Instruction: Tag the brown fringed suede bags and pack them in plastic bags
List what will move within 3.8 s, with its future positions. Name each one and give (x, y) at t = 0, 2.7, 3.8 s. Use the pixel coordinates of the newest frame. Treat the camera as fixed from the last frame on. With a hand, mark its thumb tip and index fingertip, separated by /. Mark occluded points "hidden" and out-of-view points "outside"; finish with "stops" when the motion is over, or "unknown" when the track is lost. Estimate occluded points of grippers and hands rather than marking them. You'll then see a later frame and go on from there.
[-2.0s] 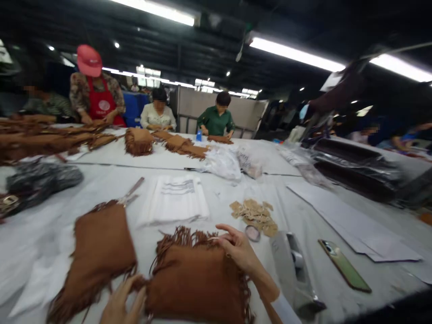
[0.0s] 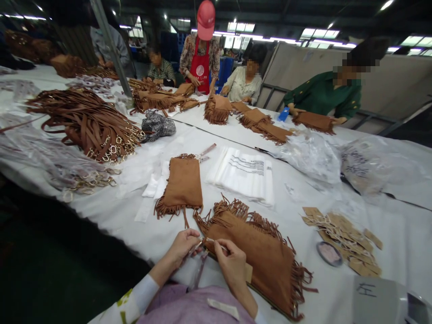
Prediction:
brown fringed suede bag: (255, 255) (261, 247) (255, 251)
kraft paper hang tag with string: (248, 273) (221, 260) hidden
left hand: (201, 238)/(199, 237) (203, 214)/(205, 218) (209, 231)/(209, 220)
right hand: (217, 241)/(215, 244) (209, 242)/(213, 242) (211, 231)/(208, 238)

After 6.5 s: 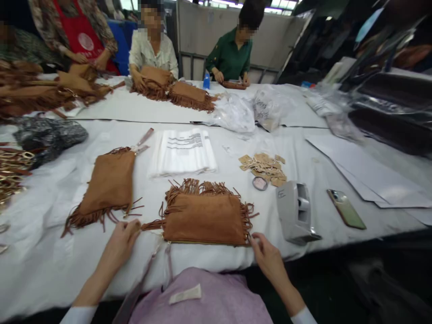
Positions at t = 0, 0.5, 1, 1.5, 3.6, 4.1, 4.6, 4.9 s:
brown fringed suede bag: (205, 218) (206, 217) (208, 216) (207, 215) (195, 199) (196, 213) (197, 226) (205, 209)
kraft paper hang tag with string: hidden hidden (133, 248) hidden hidden hidden hidden (155, 195)
left hand: (139, 230)/(141, 221) (139, 228)/(140, 219) (136, 228)/(135, 230) (141, 238)/(144, 231) (168, 206)/(171, 197) unknown
right hand: (253, 239)/(252, 237) (255, 248)/(254, 245) (236, 232)/(246, 243) (239, 236)/(248, 254) (225, 197)/(221, 194) unknown

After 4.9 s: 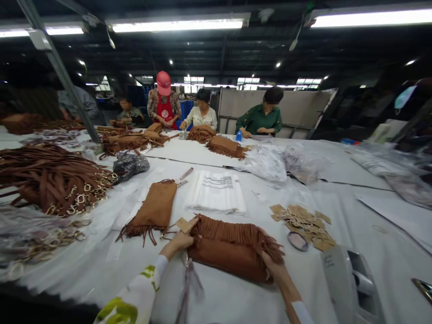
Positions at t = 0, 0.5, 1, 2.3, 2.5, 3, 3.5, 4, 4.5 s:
brown fringed suede bag: (231, 249) (225, 250) (223, 249) (226, 261) (226, 263) (225, 257) stops
kraft paper hang tag with string: (184, 225) (197, 233) (211, 242) (215, 246) (215, 246) (217, 239) (218, 244) (219, 250) (218, 245)
small clear plastic sleeve: (259, 195) (259, 195) (259, 195) (259, 197) (259, 210) (258, 210) (208, 243) (217, 236) (213, 243)
left hand: (203, 236)/(202, 219) (227, 247)/(228, 227) (193, 278)/(199, 278) unknown
right hand: (255, 245)/(256, 230) (237, 240)/(237, 229) (215, 249)/(213, 235) (257, 202)/(256, 203) (259, 208)/(258, 210) (260, 204)/(258, 207) (215, 254)/(205, 250) (296, 246)/(298, 241) (233, 202)/(235, 204)

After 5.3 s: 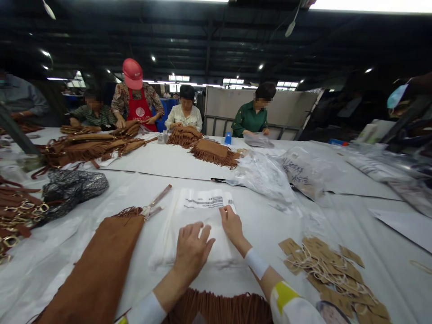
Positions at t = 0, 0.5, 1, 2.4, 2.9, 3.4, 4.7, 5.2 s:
clear printed plastic packing bag: (203, 221) (209, 203) (203, 229) (209, 315) (204, 300) outside outside outside
left hand: (209, 238)/(210, 227) (172, 195)/(173, 192) (158, 223)/(153, 223) outside outside outside outside outside
right hand: (220, 208)/(221, 211) (248, 212)/(249, 210) (259, 267)/(277, 274) outside outside outside outside outside

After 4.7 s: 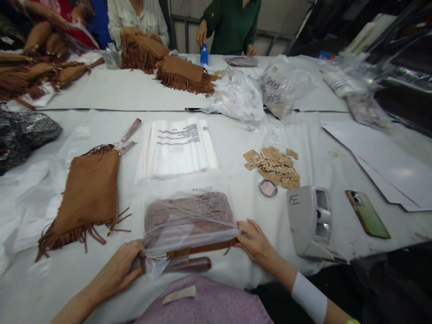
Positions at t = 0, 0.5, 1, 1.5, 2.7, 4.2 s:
clear printed plastic packing bag: (189, 216) (189, 216) (189, 221) (188, 221) (190, 219) (186, 231)
left hand: (142, 263)/(146, 252) (144, 262)/(147, 254) (148, 268)/(147, 259) (149, 264)/(148, 258) (147, 263)/(149, 251) (129, 265)/(130, 261)
right hand: (239, 240)/(235, 236) (240, 237)/(233, 230) (249, 246)/(240, 237) (247, 234)/(249, 240) (244, 251)/(239, 245) (210, 283)/(202, 280)

